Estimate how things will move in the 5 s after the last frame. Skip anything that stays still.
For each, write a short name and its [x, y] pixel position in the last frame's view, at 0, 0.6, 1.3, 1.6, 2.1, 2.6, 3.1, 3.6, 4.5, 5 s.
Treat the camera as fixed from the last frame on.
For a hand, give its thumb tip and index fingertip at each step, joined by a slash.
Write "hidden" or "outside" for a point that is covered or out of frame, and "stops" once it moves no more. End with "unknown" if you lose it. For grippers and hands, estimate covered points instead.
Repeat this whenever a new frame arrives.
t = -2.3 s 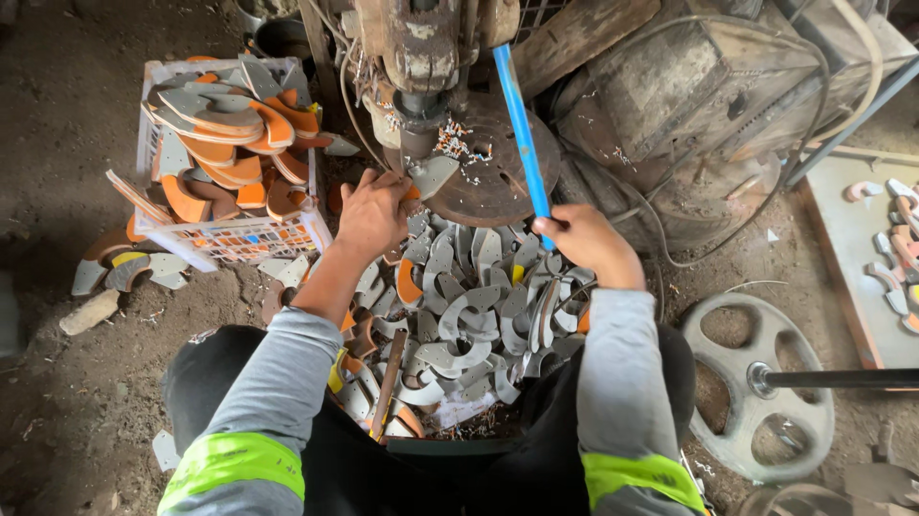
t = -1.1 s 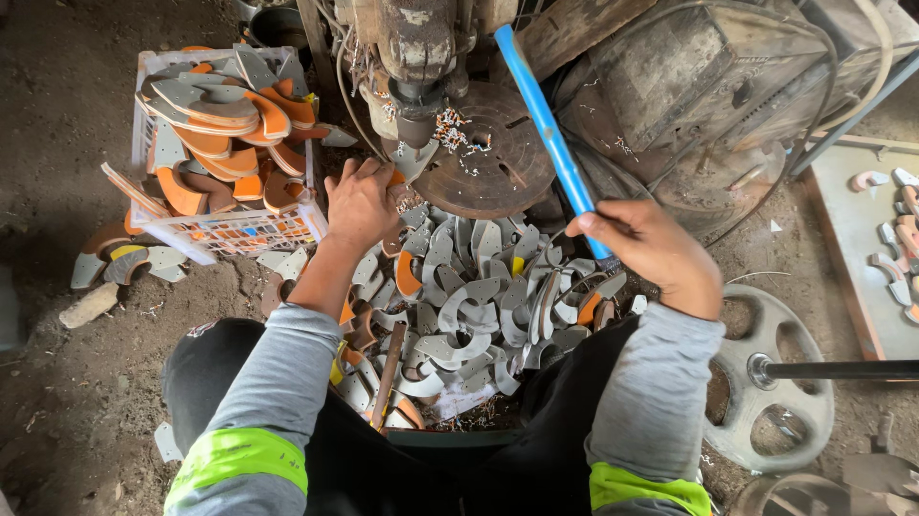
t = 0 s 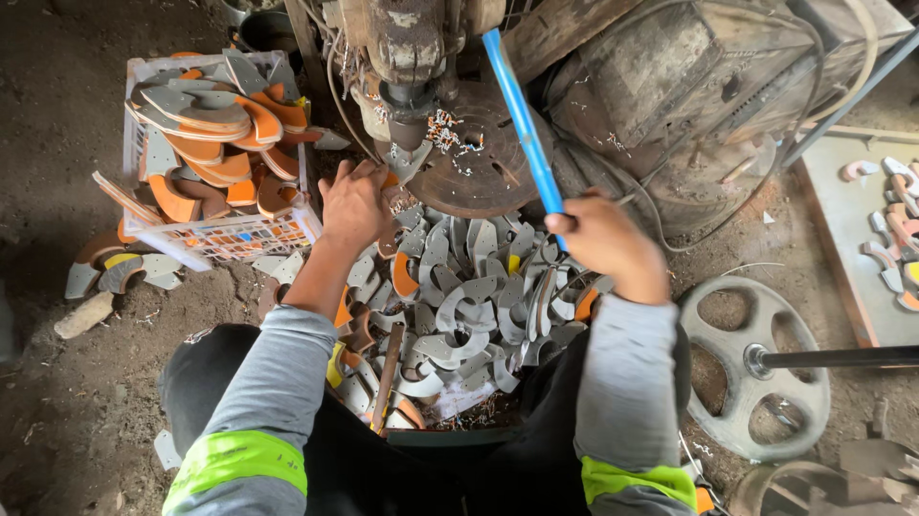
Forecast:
blue drill press lever: [526, 136] [563, 127] [523, 121] [534, 129] [521, 124] [569, 122] [566, 125] stops
curved grey and orange handle piece: [402, 165] [396, 180] [394, 175] [394, 178] [394, 176] [486, 297] [420, 177] [433, 233] [504, 305] [424, 190]
left hand: [388, 195]/[385, 172] [382, 209]/[380, 186] [379, 208]/[378, 192] [377, 208]/[377, 187] [373, 207]/[377, 186] [437, 294]/[461, 279] [406, 205]/[403, 183] [436, 263]/[439, 216] [487, 326]/[504, 291] [415, 223]/[403, 194]
right hand: [544, 213]/[554, 218] [611, 209]/[601, 220] [545, 210]/[549, 214] [551, 214]/[554, 220] [538, 212]/[548, 217] [613, 199]/[599, 206] stops

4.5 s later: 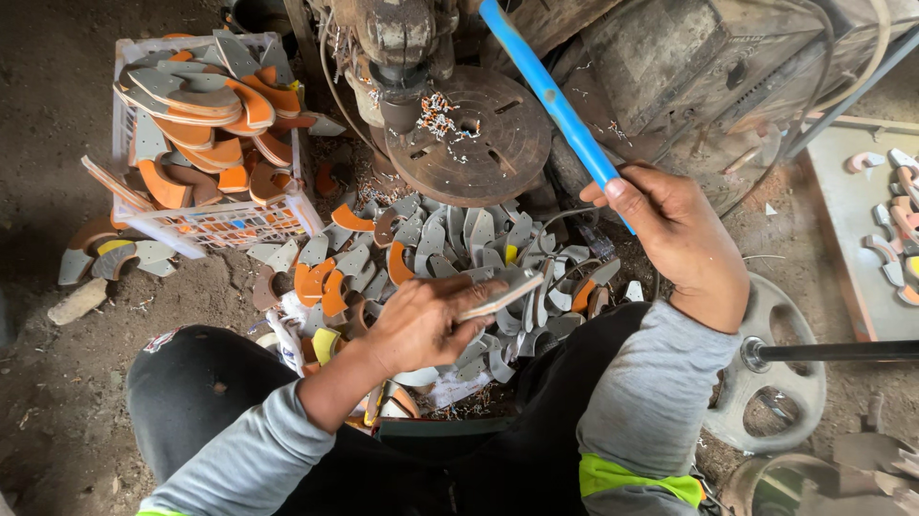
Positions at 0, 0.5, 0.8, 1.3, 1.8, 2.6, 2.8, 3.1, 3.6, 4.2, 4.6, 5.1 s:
blue drill press lever: [557, 109] [555, 106] [560, 103] [512, 110] [521, 118] [553, 110] [556, 109] [525, 116] [556, 111] [526, 126] [556, 114] [555, 103]
curved grey and orange handle piece: [495, 298] [415, 177] [412, 158] [410, 154] [410, 155] [402, 165] [395, 156] [396, 154] [383, 167] [379, 177] [395, 196] [396, 199]
left hand: [478, 320]/[496, 284] [405, 212]/[392, 182] [407, 193]/[398, 164] [403, 188]/[396, 158] [399, 186]/[394, 161] [389, 204]/[386, 169] [384, 189]/[383, 158] [388, 187]/[382, 157] [371, 205]/[367, 174] [369, 207]/[365, 179] [379, 223]/[381, 206] [383, 192]/[390, 203]
right hand: [609, 185]/[591, 193] [610, 186]/[593, 194] [615, 187]/[596, 195] [530, 202]/[542, 214] [543, 208]/[552, 213] [593, 202]/[584, 206] [600, 204]/[588, 205] [541, 213]/[542, 214] [600, 201]/[592, 214] [540, 208]/[549, 220] [608, 195]/[588, 208] [609, 184]/[586, 199]

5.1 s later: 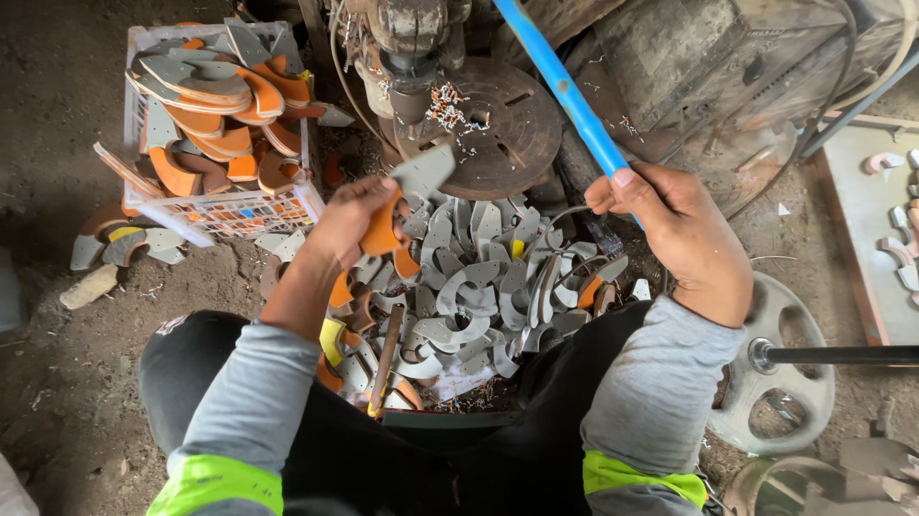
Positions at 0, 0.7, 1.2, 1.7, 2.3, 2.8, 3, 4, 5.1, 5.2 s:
blue drill press lever: [569, 97] [565, 112] [563, 106] [560, 112] [567, 107] [559, 112] [535, 114] [557, 117] [558, 121] [526, 108]
curved grey and orange handle piece: [405, 192] [405, 161] [404, 164] [406, 165] [385, 173] [378, 171] [379, 171] [397, 156] stops
left hand: [392, 185]/[399, 196] [396, 153]/[400, 162] [396, 154]/[401, 162] [395, 156]/[400, 163] [376, 164]/[380, 170] [371, 163]/[375, 171] [371, 161]/[374, 170] [388, 144]/[396, 153] stops
right hand: [621, 179]/[597, 195] [608, 203]/[589, 209] [603, 205]/[596, 219] [602, 208]/[595, 215] [615, 192]/[601, 207] [600, 204]/[587, 211] [549, 204]/[546, 209] [591, 213]/[585, 218] [581, 214]/[574, 219] [546, 214]/[546, 218]

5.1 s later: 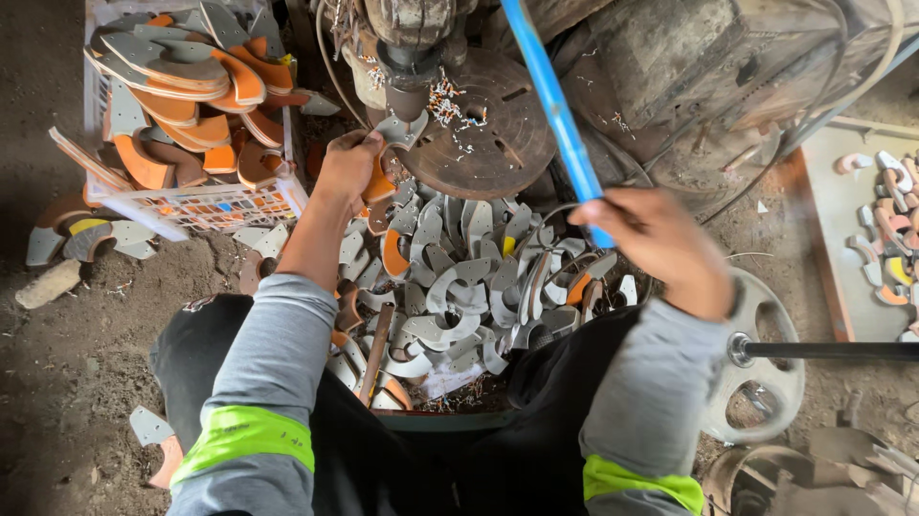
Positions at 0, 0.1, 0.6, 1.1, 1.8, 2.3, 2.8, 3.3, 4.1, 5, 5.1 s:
blue drill press lever: [556, 112] [523, 97] [574, 102] [576, 112] [581, 136] [582, 131] [581, 127] hidden hidden hidden hidden
curved grey and orange handle piece: [391, 146] [388, 142] [393, 224] [412, 247] hidden hidden hidden hidden hidden hidden hidden
curved grey and yellow handle piece: [322, 340] [322, 340] [322, 340] [322, 340] [322, 340] [321, 321] [338, 351] [502, 331] [499, 376] [443, 345] [444, 342]
left hand: [379, 133]/[385, 144] [377, 132]/[385, 142] [418, 232]/[399, 207] [426, 230]/[392, 221] [772, 444]/[770, 424] [335, 345]/[338, 336] [331, 365]/[336, 346] [468, 337]/[457, 345] [511, 376]/[491, 393] [433, 342]/[439, 371] [435, 340]/[439, 372]
right hand: [578, 208]/[569, 213] [542, 207]/[541, 211] [631, 192]/[606, 200] [622, 177]/[598, 188] [609, 187]/[582, 190] [613, 189]/[586, 189] [626, 170]/[590, 183] [584, 311]/[592, 312] outside outside outside

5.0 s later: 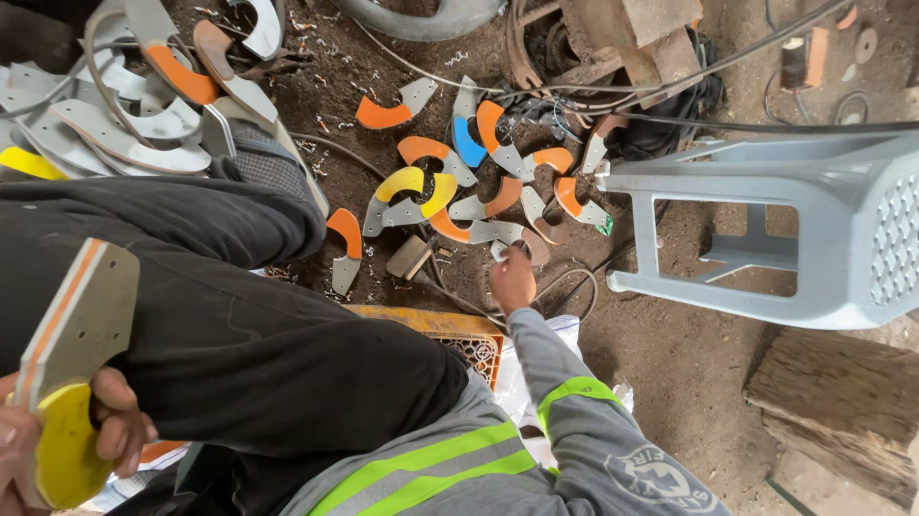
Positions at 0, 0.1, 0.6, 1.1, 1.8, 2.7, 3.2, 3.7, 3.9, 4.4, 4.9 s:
curved grey and yellow handle piece: [75, 370] [65, 371] [43, 388] [63, 348] [65, 417] outside outside outside outside outside hidden
left hand: [36, 408]/[118, 394] [29, 410]/[117, 395] [35, 407]/[107, 406] [107, 392]/[96, 430] outside/[103, 462] [9, 451]/[27, 415] outside outside outside outside outside
right hand: [497, 259]/[499, 251] [509, 242]/[517, 232] [436, 196]/[443, 170] [443, 169]/[444, 155] [547, 251]/[576, 242] unknown

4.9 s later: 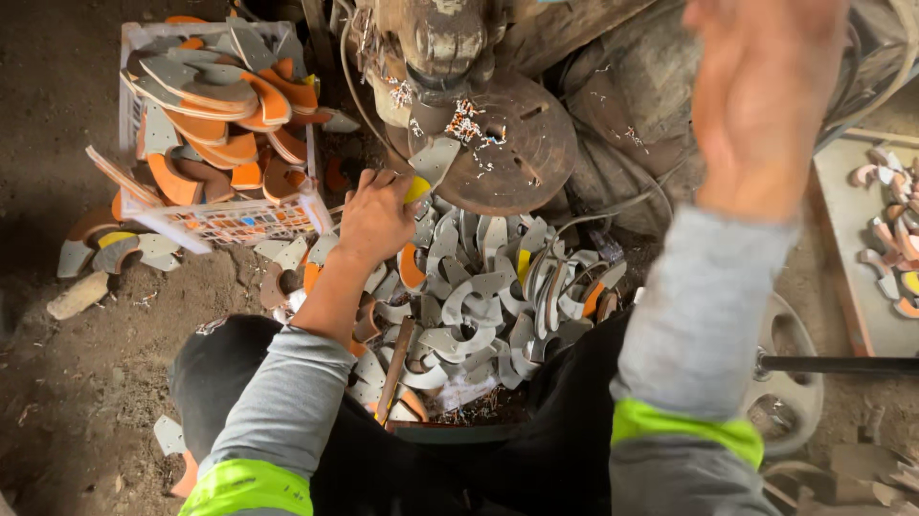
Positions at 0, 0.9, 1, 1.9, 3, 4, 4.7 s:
blue drill press lever: hidden [560, 125] [556, 126] [546, 118] [582, 119] [567, 136] [608, 118]
left hand: [414, 206]/[412, 179] [405, 202]/[416, 166] [408, 200]/[416, 167] [412, 197]/[419, 166] [406, 189]/[409, 162] stops
right hand: outside [584, 209]/[572, 212] [574, 207]/[565, 208] [563, 199]/[567, 203] [612, 207]/[617, 222] [580, 213]/[586, 220] [651, 200]/[638, 218]

